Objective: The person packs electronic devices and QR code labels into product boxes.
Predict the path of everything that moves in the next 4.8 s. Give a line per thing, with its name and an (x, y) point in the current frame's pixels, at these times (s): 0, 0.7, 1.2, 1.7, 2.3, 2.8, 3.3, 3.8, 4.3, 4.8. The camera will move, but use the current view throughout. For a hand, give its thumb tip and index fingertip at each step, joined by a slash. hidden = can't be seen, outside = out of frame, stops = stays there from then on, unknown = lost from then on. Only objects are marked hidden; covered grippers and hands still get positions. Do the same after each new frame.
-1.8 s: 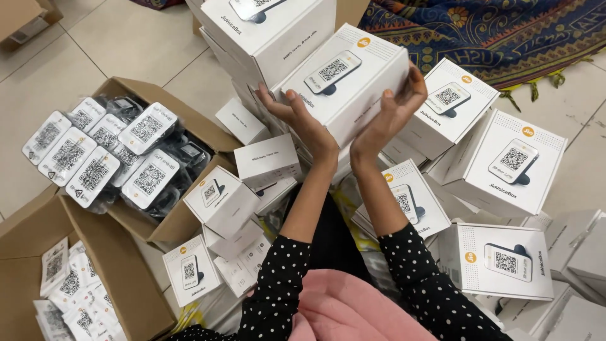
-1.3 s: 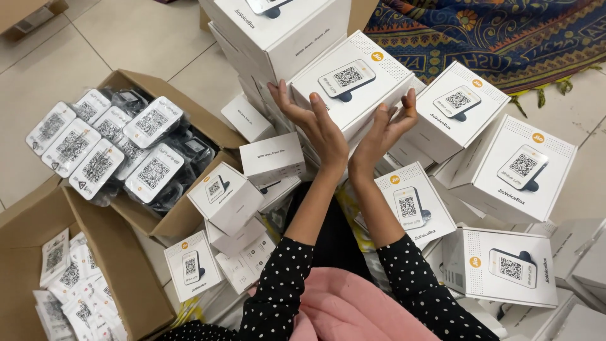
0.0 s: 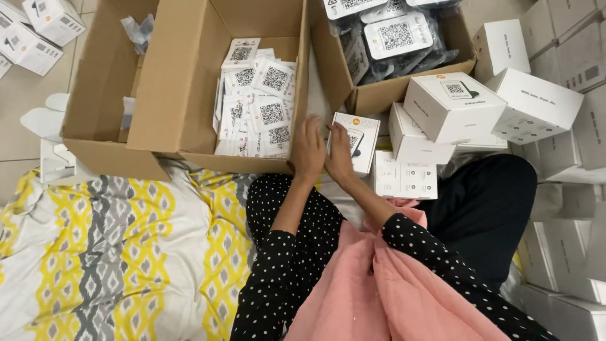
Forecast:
white JioVoiceBox product box: (454, 106) (451, 106) (365, 133) (351, 143) (352, 143) (356, 136) (353, 137) (353, 131) (361, 128) (361, 128)
left hand: (317, 129)/(315, 116) (437, 101)/(420, 82) (352, 103)/(345, 96) (342, 167)/(328, 111) (346, 151)/(331, 110) (339, 160)/(326, 143) (336, 143)/(324, 117) (330, 146)/(324, 115) (308, 125)/(296, 108) (405, 84)/(407, 69)
right hand: (324, 147)/(328, 125) (482, 107)/(494, 96) (358, 159)/(386, 105) (355, 166)/(364, 112) (362, 119)/(380, 121) (379, 80)/(382, 83) (355, 137)/(352, 119) (355, 140)/(353, 134) (320, 140)/(319, 138) (405, 80)/(414, 73)

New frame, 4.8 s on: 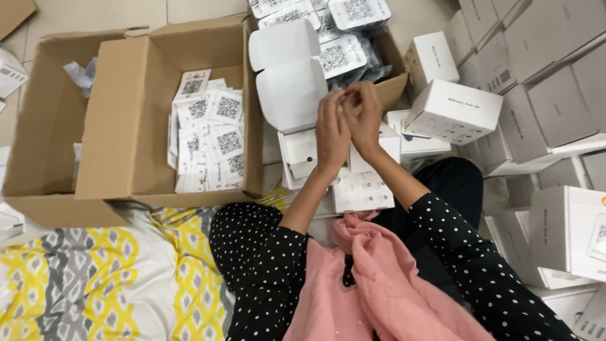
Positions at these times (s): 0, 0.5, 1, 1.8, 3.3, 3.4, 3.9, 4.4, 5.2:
plastic-wrapped QR speaker device: (340, 57) (333, 65) (411, 58) (306, 142) (311, 143) (310, 143) (305, 149) (313, 142) (313, 142)
left hand: (339, 105)/(339, 91) (325, 62)/(329, 74) (389, 57)/(383, 54) (289, 124)/(290, 133) (331, 172)/(302, 133) (331, 172)/(303, 133) (297, 157)/(291, 134) (237, 158)/(223, 149) (238, 165)/(229, 145)
right hand: (338, 101)/(344, 95) (387, 88)/(392, 80) (442, 67)/(453, 57) (313, 123)/(315, 108) (318, 142)/(322, 123) (317, 143)/(321, 123) (303, 144)/(298, 127) (245, 158)/(243, 156) (253, 150)/(250, 149)

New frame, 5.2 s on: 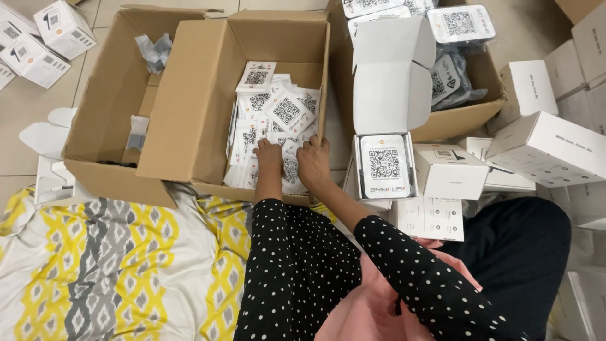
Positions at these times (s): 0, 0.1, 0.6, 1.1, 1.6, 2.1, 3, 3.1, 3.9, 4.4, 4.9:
white QR code label: (279, 140) (280, 142) (285, 127) (392, 135) (393, 132) (386, 131) (386, 135) (384, 134) hidden hidden hidden
left hand: (282, 171)/(276, 149) (280, 169)/(277, 154) (271, 141)/(266, 139) (356, 135)/(354, 129) (357, 131)/(357, 128) (351, 133)/(352, 134) (351, 133)/(348, 130) (345, 133)/(340, 132) (344, 123)/(360, 115) (350, 125)/(362, 119) (354, 136)/(366, 132)
right hand: (307, 162)/(303, 160) (307, 163)/(303, 160) (289, 151)/(307, 117) (398, 136)/(402, 132) (404, 134)/(403, 130) (399, 133)/(401, 132) (402, 135)/(401, 130) (403, 133)/(407, 128) (423, 120)/(405, 120) (411, 128)/(399, 124) (412, 132)/(396, 130)

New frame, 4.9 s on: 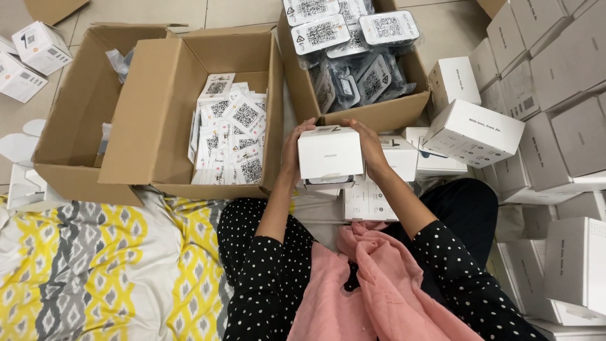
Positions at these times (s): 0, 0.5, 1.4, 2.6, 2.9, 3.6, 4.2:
white JioVoiceBox product box: (329, 156) (328, 165) (326, 171) (332, 155) (331, 151) (327, 140) (324, 134)
left hand: (303, 130)/(315, 125) (305, 145)/(316, 140) (302, 149)/(303, 141) (294, 120)/(300, 109) (307, 125)/(307, 110) (308, 126)/(309, 113) (307, 122)/(305, 110)
right hand: (353, 122)/(342, 122) (346, 146)/(341, 130) (344, 156)/(340, 138) (365, 115)/(341, 112) (354, 128)/(337, 116) (341, 133)/(334, 115) (338, 127)/(337, 109)

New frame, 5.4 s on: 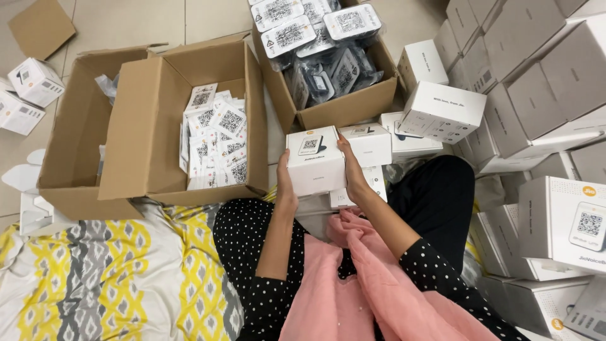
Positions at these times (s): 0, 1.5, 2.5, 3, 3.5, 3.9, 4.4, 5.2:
white JioVoiceBox product box: (315, 161) outside outside outside hidden hidden hidden hidden
white JioVoiceBox product box: (442, 113) (442, 113) (431, 111) (308, 146) (310, 162) (315, 159) (310, 164) (318, 162)
left hand: (286, 151)/(299, 148) (506, 34)/(522, 9) (390, 116)/(385, 105) (279, 136)/(282, 125) (306, 186)/(287, 135) (312, 175)/(296, 137) (305, 161)/(290, 144) (316, 164)/(290, 146)
right hand: (341, 142)/(338, 135) (554, 96)/outside (422, 129)/(429, 85) (309, 167)/(321, 123) (314, 177)/(307, 136) (321, 150)/(315, 137) (317, 140)/(316, 133) (323, 94)/(318, 65)

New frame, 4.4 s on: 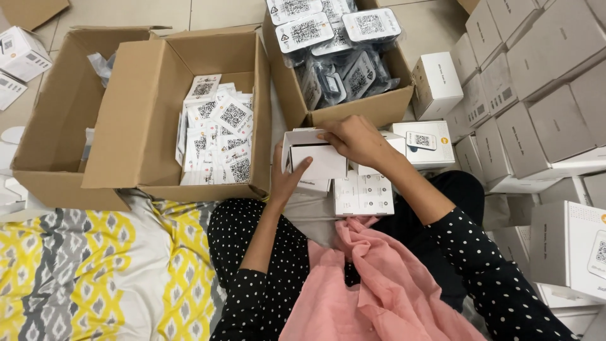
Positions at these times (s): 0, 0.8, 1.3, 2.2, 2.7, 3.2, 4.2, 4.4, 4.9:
white JioVoiceBox product box: (315, 161) (323, 160) (324, 160) (324, 167) (325, 165) (326, 166) (327, 172) stops
left hand: (308, 158)/(293, 140) (318, 162)/(292, 142) (311, 175)/(297, 149) (299, 130)/(292, 118) (323, 164)/(315, 139) (324, 187)/(314, 136) (302, 160)/(305, 152) (302, 160)/(304, 156) (304, 164)/(305, 162)
right hand: (325, 137)/(324, 130) (337, 91)/(336, 60) (330, 173)/(320, 150) (334, 192)/(311, 148) (340, 184)/(319, 151) (337, 183)/(319, 139) (326, 158)/(321, 143) (326, 162)/(322, 144) (325, 165)/(315, 143)

